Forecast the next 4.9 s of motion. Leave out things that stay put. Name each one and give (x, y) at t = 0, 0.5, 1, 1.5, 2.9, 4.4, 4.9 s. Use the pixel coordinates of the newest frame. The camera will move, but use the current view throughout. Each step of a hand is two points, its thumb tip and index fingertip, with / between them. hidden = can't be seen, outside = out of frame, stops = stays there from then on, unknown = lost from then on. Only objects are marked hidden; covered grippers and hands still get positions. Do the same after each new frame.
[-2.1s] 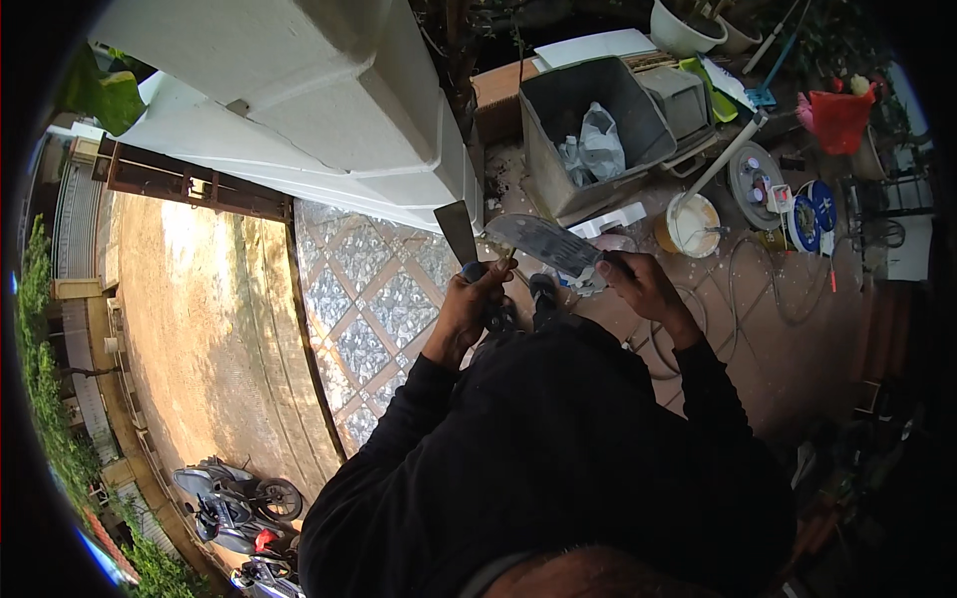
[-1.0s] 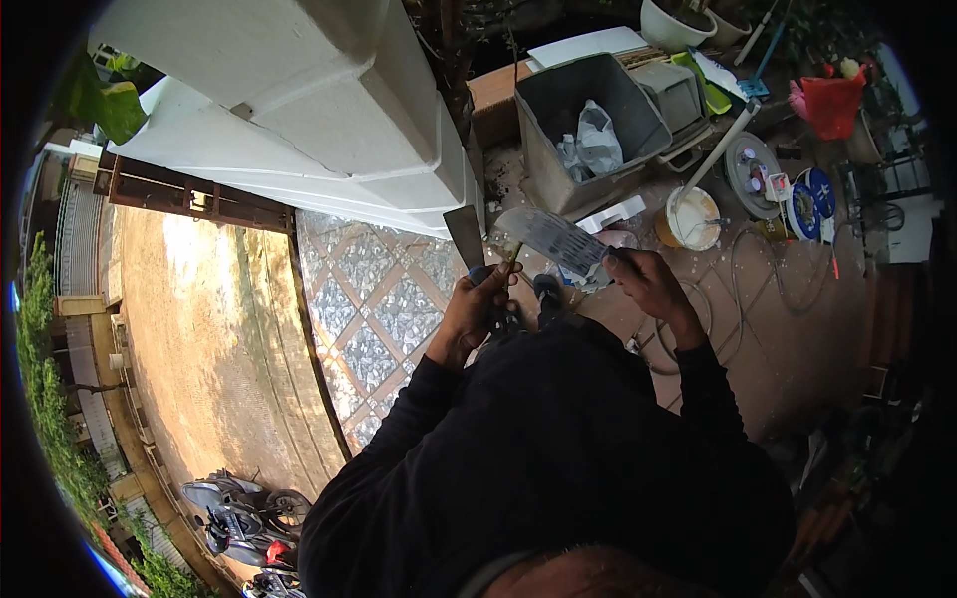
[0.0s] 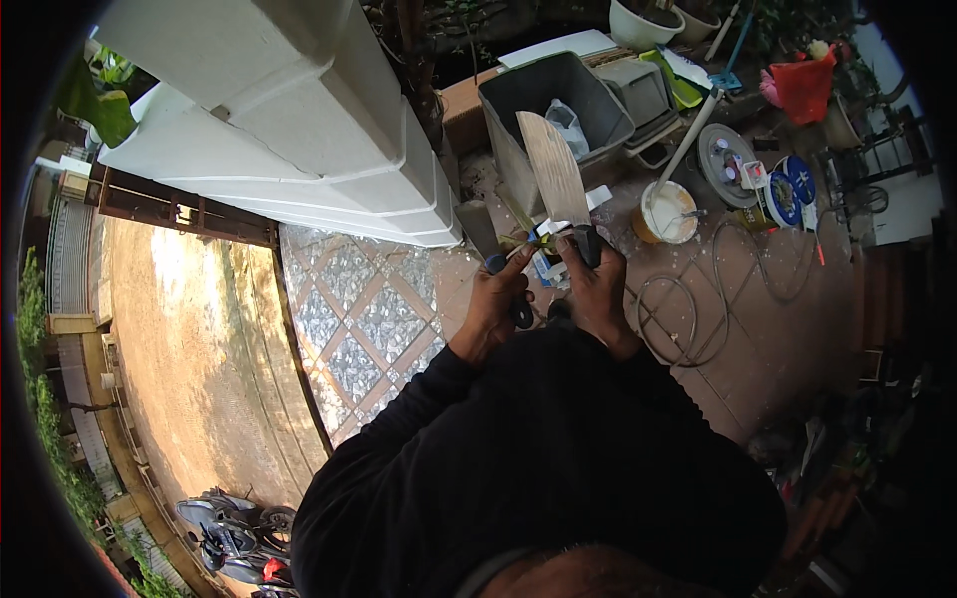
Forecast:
putty knife with blue-black handle: (490, 254) (530, 247) (499, 240) (496, 240) (729, 242) (764, 250) (714, 265)
wide-bladed cleaver: (561, 184) (580, 188) (599, 218) (575, 237) (788, 342) (763, 138) (715, 99)
thin green twig: (538, 239) (570, 244) (546, 278) (532, 236) (744, 269) (759, 241) (709, 259)
left hand: (524, 250)/(522, 243) (571, 255)/(566, 257) (529, 230)/(534, 234) (519, 223)/(528, 226) (745, 254)/(739, 257) (765, 242)/(762, 250) (714, 258)/(711, 264)
right hand: (561, 243)/(565, 242) (594, 238)/(599, 243) (619, 266)/(620, 275) (587, 285)/(593, 280) (765, 369)/(758, 367) (766, 160)/(765, 154) (716, 111)/(715, 102)

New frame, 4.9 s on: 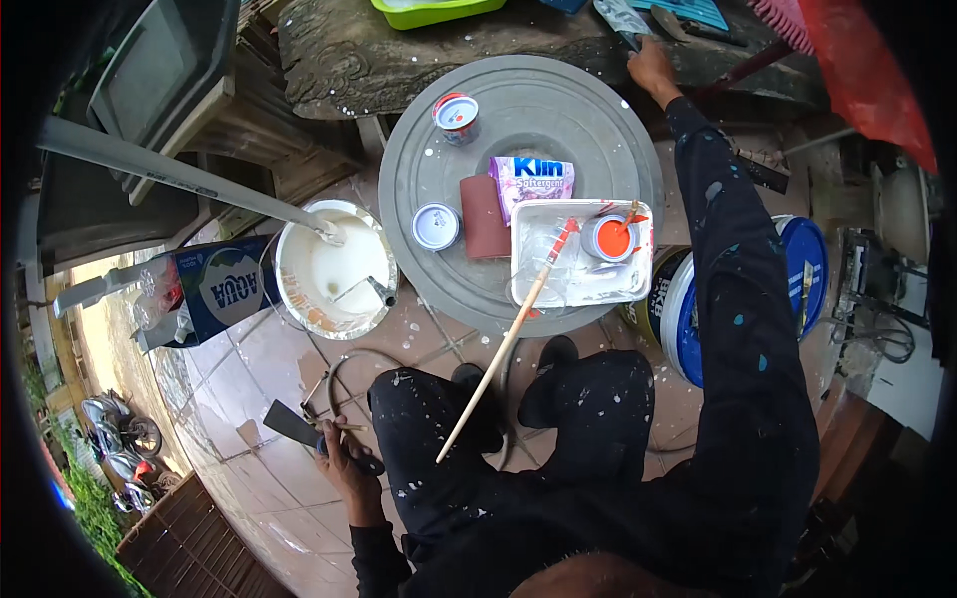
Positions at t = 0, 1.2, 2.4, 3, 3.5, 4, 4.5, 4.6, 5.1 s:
putty knife with blue-black handle: (314, 438) (332, 375) (353, 293) stops
wide-bladed cleaver: (624, 18) (604, 15) stops
thin green twig: (317, 419) (362, 363) hidden hidden hidden hidden hidden hidden hidden
white plastic tray with orange paint can and brush: (580, 253) (580, 253) (581, 229) (601, 104) (590, 107) stops
small paint-stained stirring stick: (631, 217) (631, 217) hidden hidden hidden (644, 104) (648, 102) (646, 103) (630, 101)
left hand: (325, 424)/(337, 424) (342, 362)/(346, 351) (373, 286)/(382, 282) (367, 294)/(376, 295) stops
right hand: (631, 52)/(638, 34) (651, 43)/(663, 11) (605, 268)/(574, 154) (593, 128)/(587, 24) (556, 125)/(585, 31) (662, 106)/(652, 88) (661, 103)/(660, 96) (656, 107)/(655, 99) (644, 97)/(643, 92)

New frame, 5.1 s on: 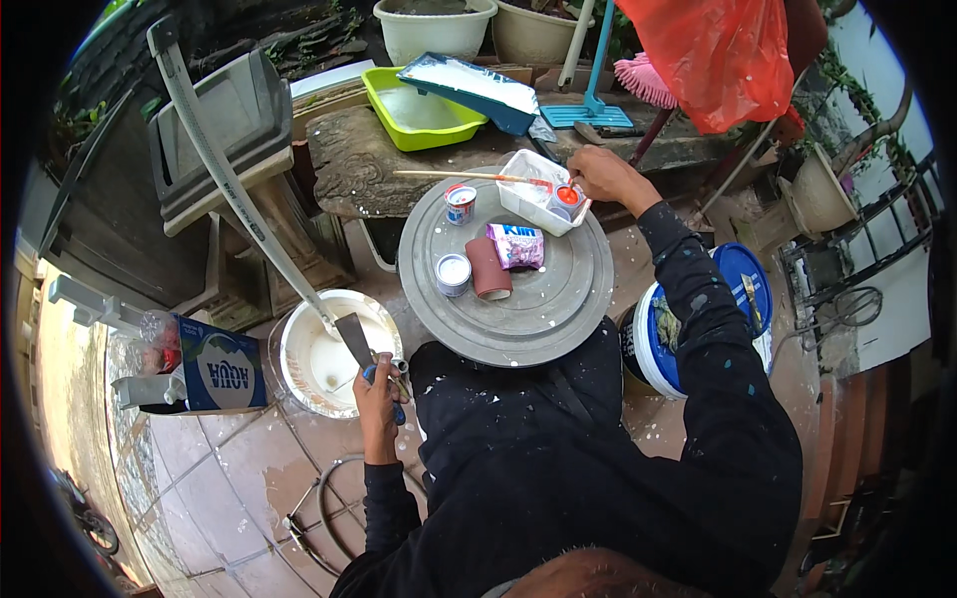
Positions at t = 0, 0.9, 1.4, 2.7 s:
putty knife with blue-black handle: (366, 362) (367, 363) (368, 364) (483, 331)
small paint-stained stirring stick: (570, 184) (569, 186) (573, 187) (592, 195)
left hand: (384, 355)/(391, 356) (386, 355)/(391, 359) (386, 357)/(392, 360) (515, 332)/(520, 326)
right hand: (579, 179)/(577, 176) (580, 180)/(579, 178) (583, 182)/(582, 179) (530, 360)/(519, 351)

